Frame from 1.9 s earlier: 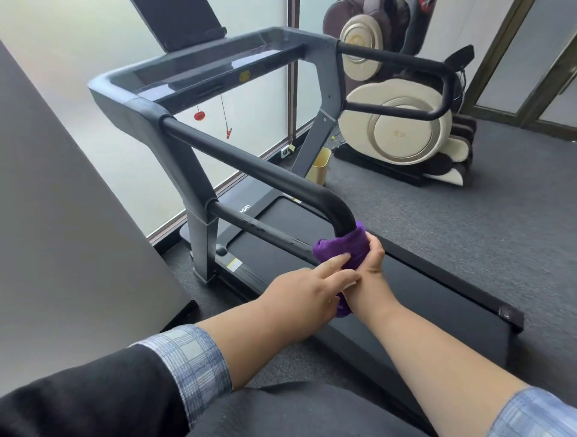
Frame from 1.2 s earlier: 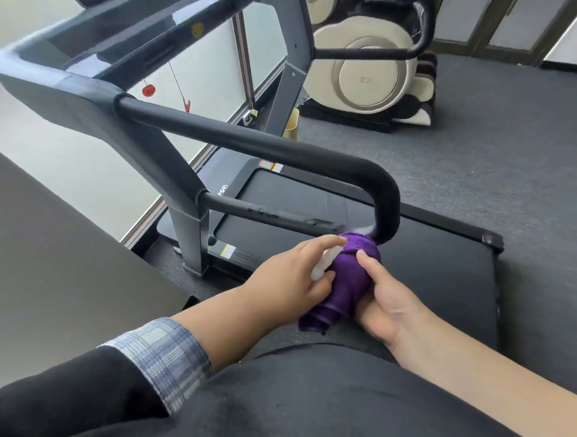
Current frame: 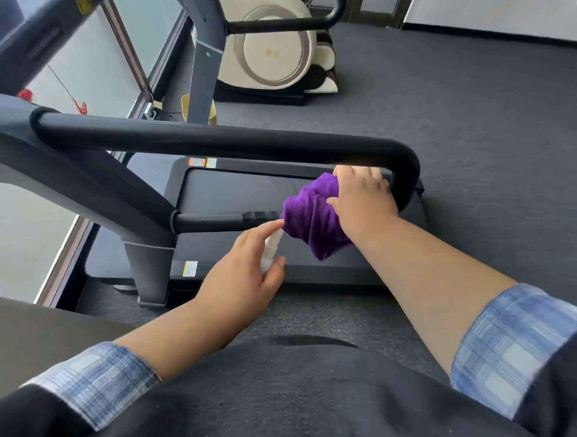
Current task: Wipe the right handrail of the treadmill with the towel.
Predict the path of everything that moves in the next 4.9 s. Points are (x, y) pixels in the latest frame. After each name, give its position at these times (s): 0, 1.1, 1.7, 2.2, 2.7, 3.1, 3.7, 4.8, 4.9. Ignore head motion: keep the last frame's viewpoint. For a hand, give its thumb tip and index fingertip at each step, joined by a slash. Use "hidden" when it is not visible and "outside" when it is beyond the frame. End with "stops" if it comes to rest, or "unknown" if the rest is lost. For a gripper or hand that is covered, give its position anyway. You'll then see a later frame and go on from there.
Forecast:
purple towel: (316, 214) (202, 228) (220, 223) (188, 226) (221, 225) (315, 223) (330, 228) (269, 227) (245, 227)
small white spray bottle: (270, 252) (208, 306) (185, 262) (154, 283) (215, 270) (299, 276) (330, 274) (251, 277) (231, 275)
left hand: (283, 258)/(280, 220) (225, 301)/(205, 269) (199, 268)/(188, 229) (170, 288)/(163, 249) (230, 275)/(225, 237) (311, 283)/(308, 245) (343, 277)/(334, 239) (265, 278)/(256, 245) (245, 276)/(232, 242)
right hand: (329, 197)/(339, 176) (210, 237)/(211, 200) (229, 237)/(219, 198) (176, 243)/(200, 214) (228, 239)/(226, 204) (338, 237)/(314, 198) (335, 236)/(334, 202) (271, 238)/(270, 190) (247, 238)/(247, 193)

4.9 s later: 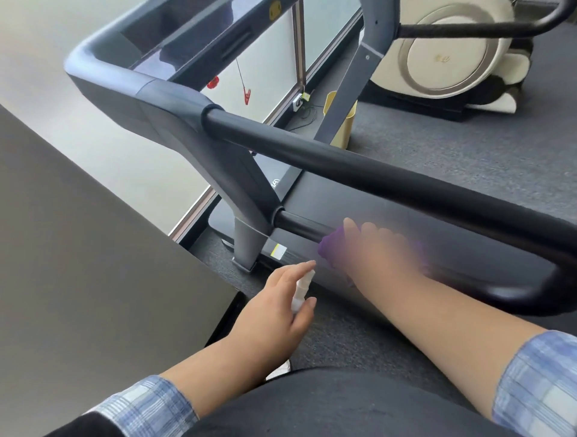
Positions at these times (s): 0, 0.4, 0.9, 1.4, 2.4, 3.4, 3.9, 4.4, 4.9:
purple towel: (334, 247) (271, 224) (325, 232) (407, 260) (274, 222) (401, 265) (303, 236) (282, 227) (352, 181)
small white spray bottle: (300, 293) (242, 263) (317, 267) (408, 305) (261, 257) (416, 318) (292, 284) (237, 241) (254, 217)
left hand: (313, 300)/(313, 263) (252, 272)/(257, 237) (323, 278)/(339, 244) (415, 316)/(431, 278) (269, 265)/(274, 231) (420, 328)/(440, 291) (299, 292)/(305, 256) (248, 252)/(256, 212) (272, 225)/(282, 172)
right hand: (332, 259)/(349, 214) (273, 231)/(285, 202) (338, 257)/(340, 223) (413, 287)/(421, 241) (289, 233)/(288, 206) (423, 280)/(426, 237) (314, 238)/(320, 213) (271, 240)/(287, 199) (340, 201)/(381, 128)

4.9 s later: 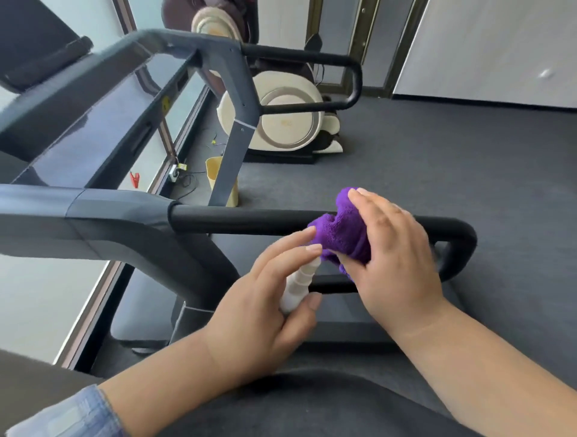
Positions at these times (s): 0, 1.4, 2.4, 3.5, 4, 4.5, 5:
purple towel: (343, 232) (307, 308) (365, 339) (406, 288) (365, 292) (325, 294) (288, 292)
small white spray bottle: (297, 288) (253, 288) (333, 278) (360, 311) (336, 343) (315, 341) (270, 359)
left hand: (309, 289)/(315, 242) (256, 298)/(253, 268) (337, 287)/(333, 264) (377, 311)/(356, 285) (348, 340)/(331, 314) (328, 339)/(310, 312) (284, 357)/(264, 331)
right hand: (335, 250)/(355, 191) (309, 318)/(302, 277) (375, 360)/(353, 309) (418, 293)/(408, 253) (368, 298)/(359, 259) (331, 307)/(319, 268) (288, 308)/(292, 271)

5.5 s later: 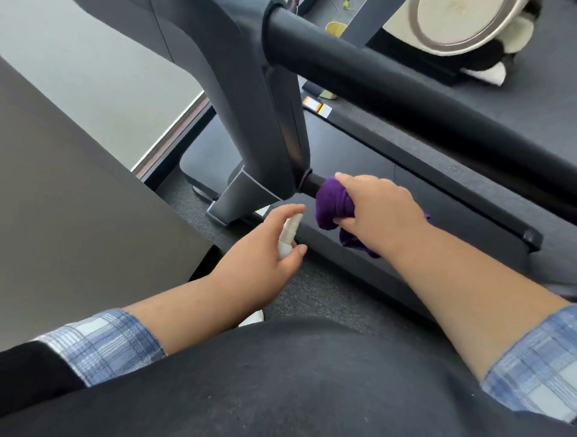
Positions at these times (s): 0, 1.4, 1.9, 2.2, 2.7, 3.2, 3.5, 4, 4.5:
purple towel: (334, 205) (430, 247) (446, 253) (457, 257) (476, 264) (451, 261) (417, 244) (374, 194) (477, 251)
small white spray bottle: (288, 238) (440, 284) (499, 344) (505, 352) (467, 352) (431, 311) (385, 272) (298, 224) (418, 258)
left hand: (303, 248)/(304, 209) (453, 307)/(471, 262) (511, 353)/(541, 318) (516, 352)/(544, 318) (472, 346)/(506, 323) (442, 313)/(463, 280) (395, 279)/(415, 246) (313, 237)/(322, 197) (428, 277)/(458, 237)
right hand: (333, 218)/(338, 176) (442, 271)/(451, 229) unknown

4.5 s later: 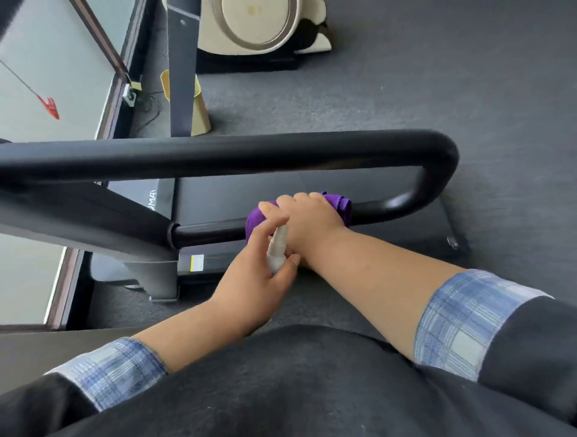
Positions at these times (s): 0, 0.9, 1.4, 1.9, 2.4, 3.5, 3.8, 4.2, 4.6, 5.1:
purple towel: (335, 207) (195, 239) (234, 224) (333, 220) (247, 231) (294, 157) (130, 169) outside (201, 162) (429, 172)
small white spray bottle: (277, 251) (187, 321) (221, 266) (218, 252) (156, 275) (157, 277) (106, 295) (50, 315) (149, 289) (370, 273)
left hand: (298, 258)/(290, 218) (214, 319)/(190, 285) (243, 270)/(234, 237) (240, 263)/(233, 227) (183, 284)/(171, 247) (187, 285)/(171, 241) (141, 295)/(112, 255) (92, 316)/(51, 261) (187, 291)/(151, 242) (384, 276)/(406, 238)
right hand: (269, 231)/(263, 203) (204, 245)/(207, 219) (250, 239)/(235, 204) (341, 242)/(335, 197) (193, 238)/(186, 214) (286, 176)/(319, 109) (148, 197)/(126, 119) (15, 180)/outside (223, 177)/(196, 103) (414, 200)/(463, 132)

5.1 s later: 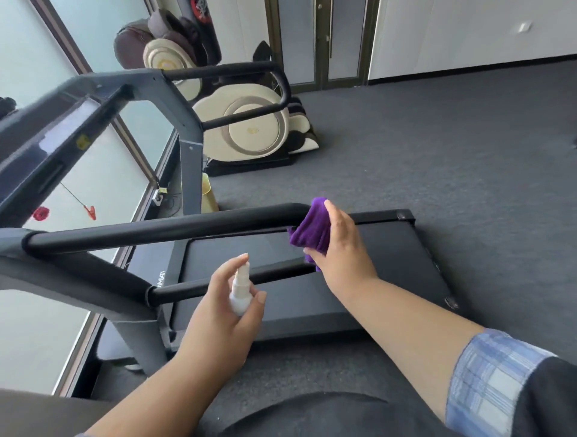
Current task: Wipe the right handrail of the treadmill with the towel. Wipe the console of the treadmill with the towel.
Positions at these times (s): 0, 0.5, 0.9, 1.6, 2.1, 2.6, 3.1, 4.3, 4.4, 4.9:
purple towel: (313, 230) (383, 286) (397, 193) (329, 101) (285, 81) (275, 17) (208, 38) (70, 68) (60, 57) (81, 98)
small white spray bottle: (240, 294) (335, 253) (330, 112) (275, 88) (246, 90) (251, 11) (190, 51) (52, 101) (52, 102) (63, 102)
left hand: (262, 300)/(252, 267) (355, 258)/(348, 218) (354, 114)/(339, 67) (286, 96)/(278, 57) (254, 98)/(240, 69) (255, 23)/outside (197, 60)/(168, 30) (60, 104)/(37, 95) (60, 105)/(38, 96) (72, 104)/(45, 96)
right hand: (309, 251)/(326, 202) (368, 268)/(376, 240) (379, 179)/(388, 148) (317, 93)/(319, 70) (277, 76)/(270, 63) (268, 7)/(249, 4) (194, 28)/(181, 25) (57, 61)/(52, 63) (52, 55)/(43, 51) (85, 99)/(72, 108)

